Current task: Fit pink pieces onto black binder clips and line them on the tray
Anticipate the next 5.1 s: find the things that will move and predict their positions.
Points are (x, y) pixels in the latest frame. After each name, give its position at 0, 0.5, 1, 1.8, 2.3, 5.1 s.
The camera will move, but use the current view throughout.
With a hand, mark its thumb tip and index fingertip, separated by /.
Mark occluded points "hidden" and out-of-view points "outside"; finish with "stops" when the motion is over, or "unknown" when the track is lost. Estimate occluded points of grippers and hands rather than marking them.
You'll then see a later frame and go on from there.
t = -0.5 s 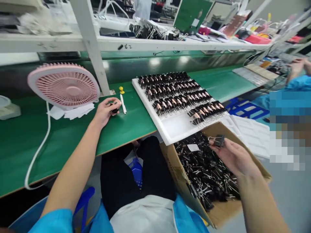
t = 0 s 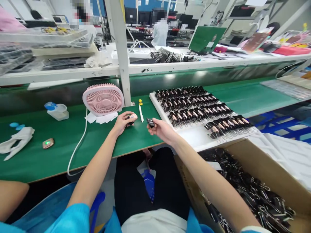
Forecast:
pink square piece: (133, 116) (132, 117) (134, 121) (134, 126) (150, 125) (209, 127)
black binder clip: (129, 123) (128, 123) (128, 124) (128, 126) (144, 123) (204, 125)
black binder clip: (151, 122) (143, 120) (144, 124) (140, 127) (156, 129) (212, 133)
left hand: (136, 118)/(134, 114) (133, 118)/(132, 114) (134, 121)/(134, 116) (137, 126)/(138, 122) (133, 115)/(137, 114) unknown
right hand: (152, 118)/(155, 126) (145, 122)/(145, 123) (148, 121)/(146, 125) (143, 125)/(140, 125) (156, 129)/(159, 127) (191, 157)/(193, 156)

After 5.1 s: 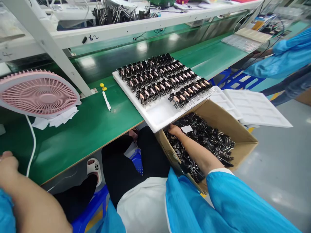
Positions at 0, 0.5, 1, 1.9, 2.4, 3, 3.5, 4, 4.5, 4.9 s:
pink square piece: hidden hidden hidden (85, 120) (88, 122) (93, 112) (96, 112) (94, 111) (95, 111) (93, 112)
black binder clip: hidden hidden hidden (107, 116) (106, 117) (100, 114) (96, 117) stops
right hand: (168, 129)/(170, 128) (169, 129)/(173, 128) (200, 123)/(199, 126) (108, 115)/(110, 115) (109, 116)/(110, 116) (163, 150)/(160, 150) (173, 134)/(174, 132) (173, 137)/(172, 132) (178, 130)/(179, 129) (174, 129)/(177, 130)

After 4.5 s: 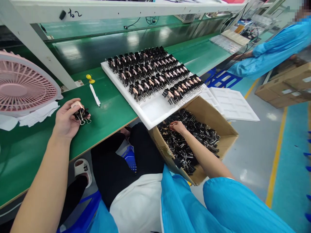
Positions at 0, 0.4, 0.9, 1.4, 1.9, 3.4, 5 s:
pink square piece: (79, 106) (78, 106) (82, 112) (86, 106) (85, 105) (92, 117) (162, 101)
black binder clip: (82, 115) (82, 115) (84, 120) (86, 112) (87, 113) (84, 117) (156, 98)
black binder clip: hidden hidden hidden (165, 112) (95, 106) (96, 115) (164, 104)
left hand: (82, 106)/(79, 100) (80, 107)/(78, 101) (79, 109)/(83, 107) (82, 104)/(86, 101) (80, 103)/(86, 100) (91, 121)/(94, 113) (75, 102)/(79, 106)

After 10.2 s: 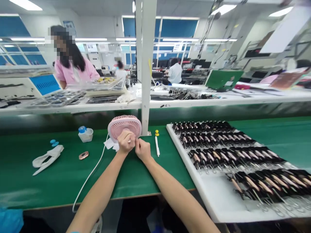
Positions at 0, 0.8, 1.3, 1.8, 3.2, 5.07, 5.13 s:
pink square piece: (84, 155) hidden hidden (149, 154) (155, 151) (153, 144) (153, 144)
black binder clip: hidden hidden hidden hidden (166, 162) (151, 151) (151, 151)
right hand: (136, 140)/(136, 147) (164, 219)/(165, 219) outside outside (173, 160)/(168, 165) outside outside

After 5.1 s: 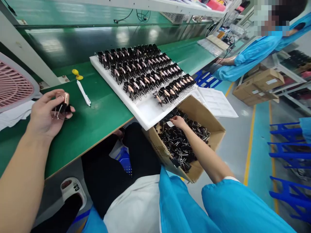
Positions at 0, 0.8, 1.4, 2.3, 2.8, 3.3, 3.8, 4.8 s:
pink square piece: (66, 98) (67, 99) (67, 103) (70, 114) (71, 118) (82, 122) (163, 106) (151, 112)
black binder clip: (63, 109) (64, 107) (65, 113) (61, 120) (59, 120) (72, 123) (157, 102) (147, 109)
black binder clip: hidden hidden (187, 87) (80, 114) (78, 116) (90, 122) (169, 109) (156, 115)
left hand: (70, 97)/(67, 94) (68, 99)/(66, 95) (67, 103)/(68, 97) (64, 115)/(71, 107) (71, 120)/(77, 111) (61, 108)/(73, 102) (54, 101)/(68, 99) (53, 101)/(67, 99)

